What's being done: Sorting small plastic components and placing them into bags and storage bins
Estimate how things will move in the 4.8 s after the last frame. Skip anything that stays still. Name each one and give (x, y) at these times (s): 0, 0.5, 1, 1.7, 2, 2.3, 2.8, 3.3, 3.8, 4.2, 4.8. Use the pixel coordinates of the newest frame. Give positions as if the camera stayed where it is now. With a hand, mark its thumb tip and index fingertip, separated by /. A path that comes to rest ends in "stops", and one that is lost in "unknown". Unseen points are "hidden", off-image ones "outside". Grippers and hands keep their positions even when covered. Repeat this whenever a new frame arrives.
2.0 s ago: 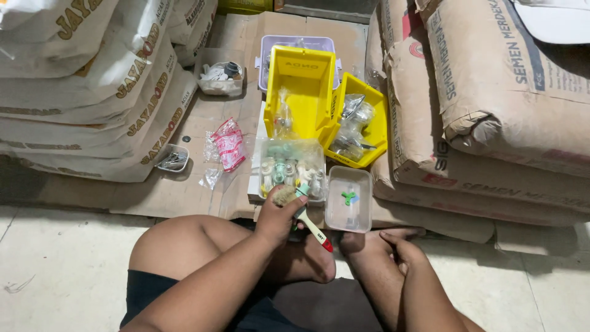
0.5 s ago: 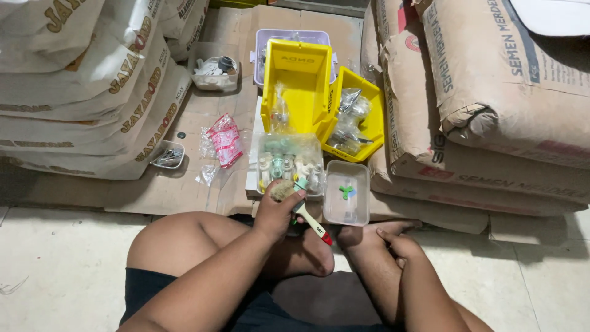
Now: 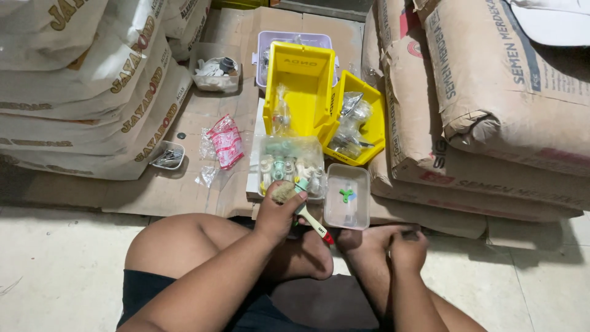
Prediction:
small paintbrush with cream handle: (303, 212) (312, 220) (330, 212) (350, 193) (345, 196) (340, 199) (344, 198) (348, 202) (344, 204) (351, 208) (341, 218)
mint green plastic faucet with green handle: (299, 191) (312, 200) (305, 189) (298, 188) (300, 188) (297, 187) (299, 189) (303, 191) (301, 190) (297, 199) (296, 201)
left hand: (303, 192)/(291, 186) (312, 205)/(308, 196) (295, 188)/(305, 180) (288, 184)/(300, 177) (304, 194)/(301, 179) (300, 191)/(299, 178) (303, 193)/(300, 181) (308, 196)/(307, 186) (298, 198)/(309, 195) (295, 202)/(294, 193) (296, 206)/(294, 192)
right hand: (393, 231)/(416, 233) (320, 247)/(327, 222) (335, 234)/(334, 218) (353, 217)/(357, 201) (351, 219)/(351, 205) (353, 218)/(348, 210) (354, 218)/(351, 208) (358, 220)/(358, 210) (360, 218)/(355, 213) (360, 227)/(362, 212) (350, 231)/(353, 221)

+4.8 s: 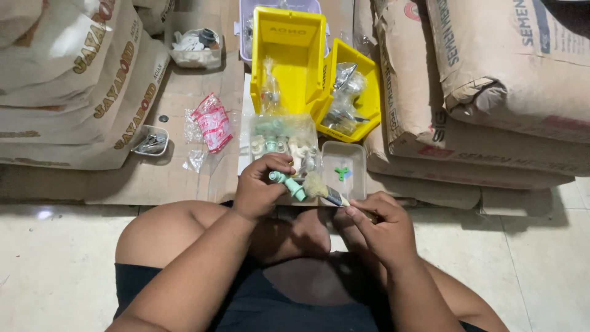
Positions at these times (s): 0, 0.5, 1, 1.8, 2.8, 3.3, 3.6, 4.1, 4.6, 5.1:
small paintbrush with cream handle: (337, 198) (340, 197) (342, 195) (342, 190) (337, 195) (342, 189) (328, 204) (351, 182) (336, 190) (343, 184)
mint green plastic faucet with green handle: (289, 184) (290, 185) (290, 180) (298, 173) (305, 173) (310, 176) (311, 176) (306, 180) (300, 183) (298, 177)
left hand: (289, 188)/(287, 174) (286, 188)/(293, 173) (281, 189)/(293, 158) (299, 180)/(294, 171) (299, 181)/(308, 158) (305, 184)/(314, 166) (302, 187)/(310, 165) (310, 191)/(310, 167) (302, 192)/(302, 174) (297, 179)/(300, 169)
right hand: (348, 211)/(350, 201) (353, 212)/(352, 206) (356, 214)/(357, 207) (354, 209)/(358, 198) (349, 214)/(348, 204) (355, 208)/(355, 199) (342, 221)/(341, 214) (363, 200)/(363, 193) (347, 212)/(348, 201) (351, 201)/(355, 193)

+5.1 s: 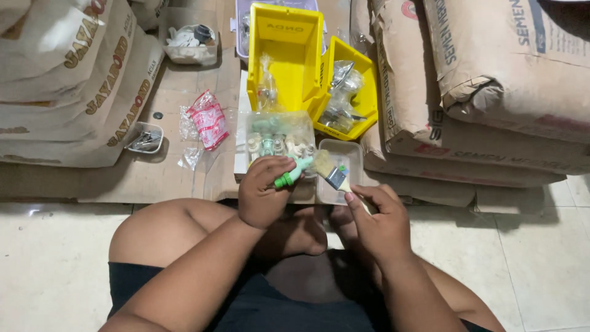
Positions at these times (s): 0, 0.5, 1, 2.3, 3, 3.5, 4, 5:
small paintbrush with cream handle: (338, 180) (327, 186) (315, 199) (328, 190) (342, 183) (330, 194) (343, 177) (336, 194)
mint green plastic faucet with green handle: (293, 172) (292, 170) (294, 169) (297, 184) (300, 185) (295, 174) (292, 171) (293, 191)
left hand: (292, 175)/(295, 165) (291, 173)/(293, 163) (295, 176)/(294, 165) (301, 181)/(298, 159) (301, 181)/(302, 164) (297, 174)/(300, 160) (304, 176)/(297, 161) (291, 173)/(295, 179)
right hand: (347, 197)/(350, 188) (337, 203)/(340, 192) (327, 213)/(329, 202) (340, 206)/(341, 195) (354, 199)/(356, 189) (342, 209)/(344, 197) (352, 195)/(355, 186) (347, 211)/(348, 201)

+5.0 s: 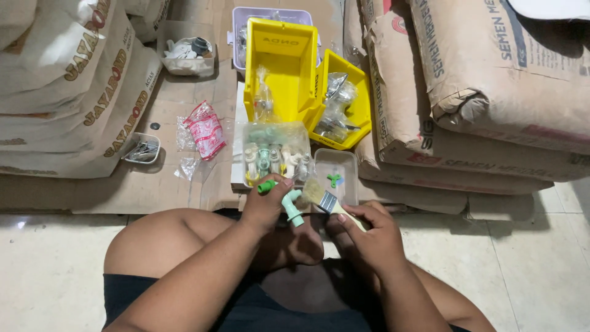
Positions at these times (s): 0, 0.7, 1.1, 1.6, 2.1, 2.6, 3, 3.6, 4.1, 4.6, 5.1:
small paintbrush with cream handle: (331, 204) (324, 209) (316, 224) (324, 211) (318, 227) (336, 198) (318, 223) (328, 214) (323, 231) (353, 224) (343, 257)
mint green plastic faucet with green handle: (289, 201) (286, 207) (285, 211) (287, 214) (283, 209) (290, 210) (287, 214) (290, 216) (290, 225) (298, 233) (300, 247)
left hand: (287, 184)/(291, 189) (292, 184)/(285, 195) (289, 177)/(287, 201) (293, 181)/(293, 205) (289, 178)/(300, 192) (294, 184)/(298, 205) (294, 186)/(301, 192) (296, 186)/(300, 208) (295, 195)/(304, 207) (303, 208)/(305, 227) (305, 221)/(313, 236)
right hand: (342, 221)/(343, 211) (338, 226)/(339, 217) (333, 237)/(330, 229) (343, 227)/(340, 218) (336, 240)/(333, 231) (350, 217)/(351, 208) (335, 236)/(333, 229) (343, 231)/(340, 222) (337, 248)/(340, 243) (367, 245)/(369, 235) (361, 277)/(366, 269)

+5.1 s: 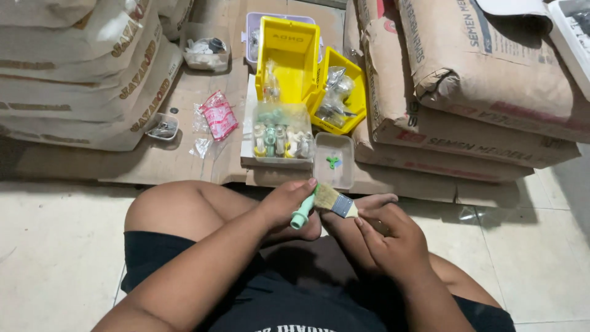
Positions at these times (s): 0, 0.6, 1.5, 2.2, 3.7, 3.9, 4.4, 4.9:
small paintbrush with cream handle: (345, 207) (329, 206) (330, 192) (323, 207) (325, 203) (337, 190) stops
mint green plastic faucet with green handle: (305, 207) (294, 201) (294, 188) (293, 194) (293, 194) (296, 196) stops
left hand: (311, 183)/(317, 199) (302, 172)/(315, 185) (299, 166)/(304, 179) (299, 171)/(309, 179) (297, 170)/(302, 182) (300, 172)/(306, 183) stops
right hand: (361, 225)/(365, 218) (343, 225)/(346, 214) (344, 213)/(335, 194) (334, 220)/(328, 207) (337, 218)/(332, 205) (348, 209)/(343, 193) (347, 210)/(344, 197) (342, 211)/(339, 198)

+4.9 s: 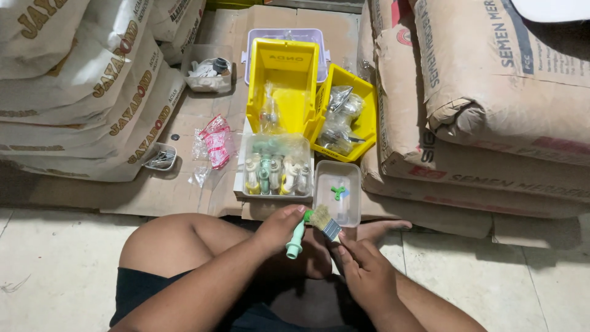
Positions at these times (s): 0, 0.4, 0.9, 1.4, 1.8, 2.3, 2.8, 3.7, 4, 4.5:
small paintbrush with cream handle: (334, 231) (322, 243) (338, 235) (331, 241) (328, 245) (334, 234) (331, 241) (340, 235) (343, 233) (326, 246)
right hand: (342, 254)/(339, 238) (332, 261)/(328, 247) (348, 255)/(346, 239) (343, 260)/(339, 243) (338, 262)/(334, 248) (343, 255)/(340, 238) (342, 259)/(340, 243) (350, 256)/(348, 240) (352, 253)/(352, 238) (335, 265)/(333, 250)

